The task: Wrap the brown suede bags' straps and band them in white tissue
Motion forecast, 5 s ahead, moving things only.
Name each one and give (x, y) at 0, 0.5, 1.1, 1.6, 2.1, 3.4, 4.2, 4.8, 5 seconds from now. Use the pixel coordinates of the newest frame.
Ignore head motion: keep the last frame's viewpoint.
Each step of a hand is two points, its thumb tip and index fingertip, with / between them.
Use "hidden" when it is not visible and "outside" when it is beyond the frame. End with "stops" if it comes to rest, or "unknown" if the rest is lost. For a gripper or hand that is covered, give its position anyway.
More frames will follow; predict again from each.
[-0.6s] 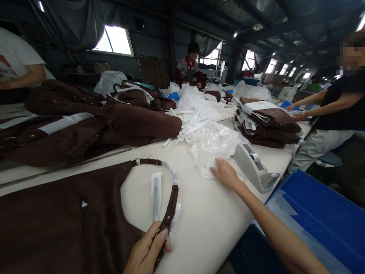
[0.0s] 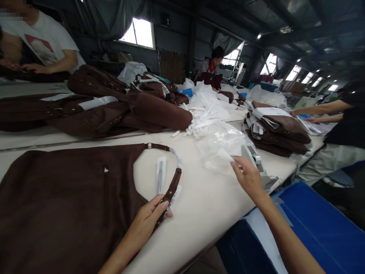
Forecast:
brown suede shoulder bag: (77, 202) (60, 227) (50, 235) (46, 239) (62, 230) (54, 236) (58, 231) stops
small white tissue sheet: (226, 156) (202, 179) (193, 200) (162, 197) (163, 196) (167, 203) (164, 203) stops
left hand: (168, 201)/(170, 210) (170, 204)/(170, 215) (165, 202)/(169, 211) (167, 206)/(165, 215) (167, 207)/(151, 188) (168, 210)/(169, 210) (167, 217)/(168, 220) (166, 225)/(169, 214) (168, 222)/(170, 216)
right hand: (232, 164)/(229, 162) (198, 208)/(203, 189) (196, 194)/(198, 193) (173, 200)/(168, 192) (169, 200)/(172, 185) (174, 215)/(180, 205) (177, 211)/(176, 212) (168, 210)/(177, 208) (171, 211)/(171, 189)

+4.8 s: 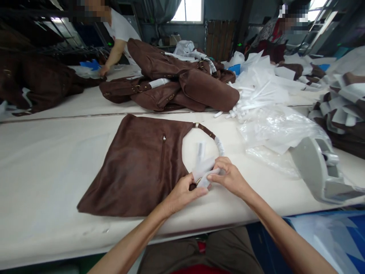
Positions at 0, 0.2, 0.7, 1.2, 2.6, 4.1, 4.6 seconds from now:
brown suede shoulder bag: (144, 164) (143, 165) (140, 166) (140, 165) (143, 161) (175, 149) (147, 167)
small white tissue sheet: (205, 172) (204, 172) (202, 176) (204, 179) (203, 181) (217, 168) (216, 170)
piece of clear tape: hidden hidden hidden hidden hidden (356, 199) (239, 184)
left hand: (207, 186)/(208, 180) (208, 185)/(209, 182) (204, 189)/(208, 188) (202, 184)/(198, 184) (204, 183)/(202, 188) (219, 170)/(215, 174) (216, 170)/(215, 177)
right hand: (208, 177)/(216, 178) (210, 178)/(211, 161) (216, 183)/(209, 171) (213, 177)/(200, 177) (233, 166)/(229, 159) (357, 197)/(363, 209) (241, 184)/(242, 190)

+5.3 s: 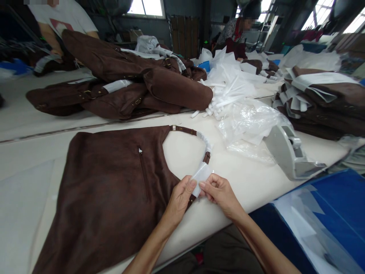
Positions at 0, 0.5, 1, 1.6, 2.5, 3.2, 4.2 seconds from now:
brown suede shoulder bag: (111, 194) (113, 196) (115, 189) (119, 192) (132, 201) (129, 204) (116, 161)
small white tissue sheet: (200, 177) (194, 177) (195, 180) (205, 183) (204, 184) (220, 196) (232, 201)
left hand: (196, 181)/(198, 191) (191, 178)/(197, 189) (191, 180)/(199, 176) (206, 190)/(205, 178) (169, 134)/(169, 130) unknown
right hand: (200, 183)/(208, 190) (195, 183)/(197, 188) (192, 182)/(194, 183) (221, 168)/(221, 169) (195, 145)/(193, 138) (211, 136)/(209, 135) (258, 134)/(258, 139)

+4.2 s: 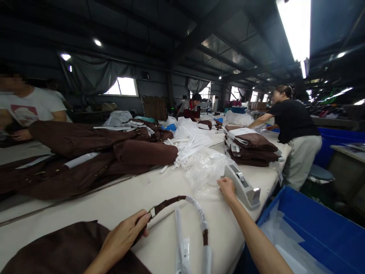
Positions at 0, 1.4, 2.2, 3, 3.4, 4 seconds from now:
brown suede shoulder bag: (68, 255) outside outside outside outside outside
small white tissue sheet: (208, 260) outside hidden (198, 261) (194, 258) hidden
small white tissue sheet: (216, 183) (151, 217) (144, 212) (150, 212) (149, 211) (151, 219)
left hand: (150, 214)/(146, 231) (141, 214)/(139, 215) (141, 215)/(140, 221) (146, 216)/(151, 223) (148, 218)/(152, 222) (143, 220)/(146, 221)
right hand: (218, 177)/(219, 181) (158, 209)/(157, 204) (163, 231)/(162, 212) (152, 210)/(157, 213) (156, 215)/(152, 210) (156, 216)/(144, 222)

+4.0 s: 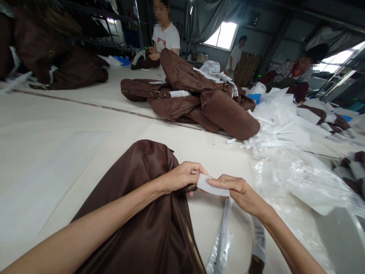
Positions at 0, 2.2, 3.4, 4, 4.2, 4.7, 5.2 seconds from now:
brown suede shoulder bag: (143, 217) hidden (140, 211) (144, 214) (145, 208) (152, 196) (155, 192)
small white tissue sheet: hidden hidden outside outside outside (250, 273) (248, 266)
small white tissue sheet: (213, 186) hidden (211, 183) (208, 180) (207, 176) (207, 175) (209, 181)
piece of clear tape: hidden outside (207, 186) (203, 186) (203, 181) hidden hidden
right hand: (219, 187)/(206, 181) outside (208, 185)/(205, 193) (203, 187)/(202, 188) (203, 182)/(201, 182) (204, 179)/(201, 177) (208, 175)/(204, 183)

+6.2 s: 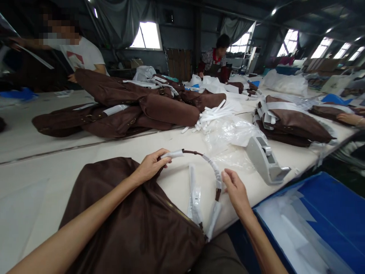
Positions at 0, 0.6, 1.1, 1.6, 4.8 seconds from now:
brown suede shoulder bag: (125, 221) (129, 227) (126, 238) (136, 225) (175, 165)
small white tissue sheet: (213, 220) (215, 222) (211, 232) (214, 232) hidden
left hand: (173, 159)/(172, 160) (202, 153)/(204, 158) (195, 150)/(196, 154) (184, 150)/(188, 153) unknown
right hand: (223, 175)/(222, 173) (215, 178)/(213, 183) (209, 199)/(211, 206) (212, 196)/(213, 204) (272, 218)/(274, 217)

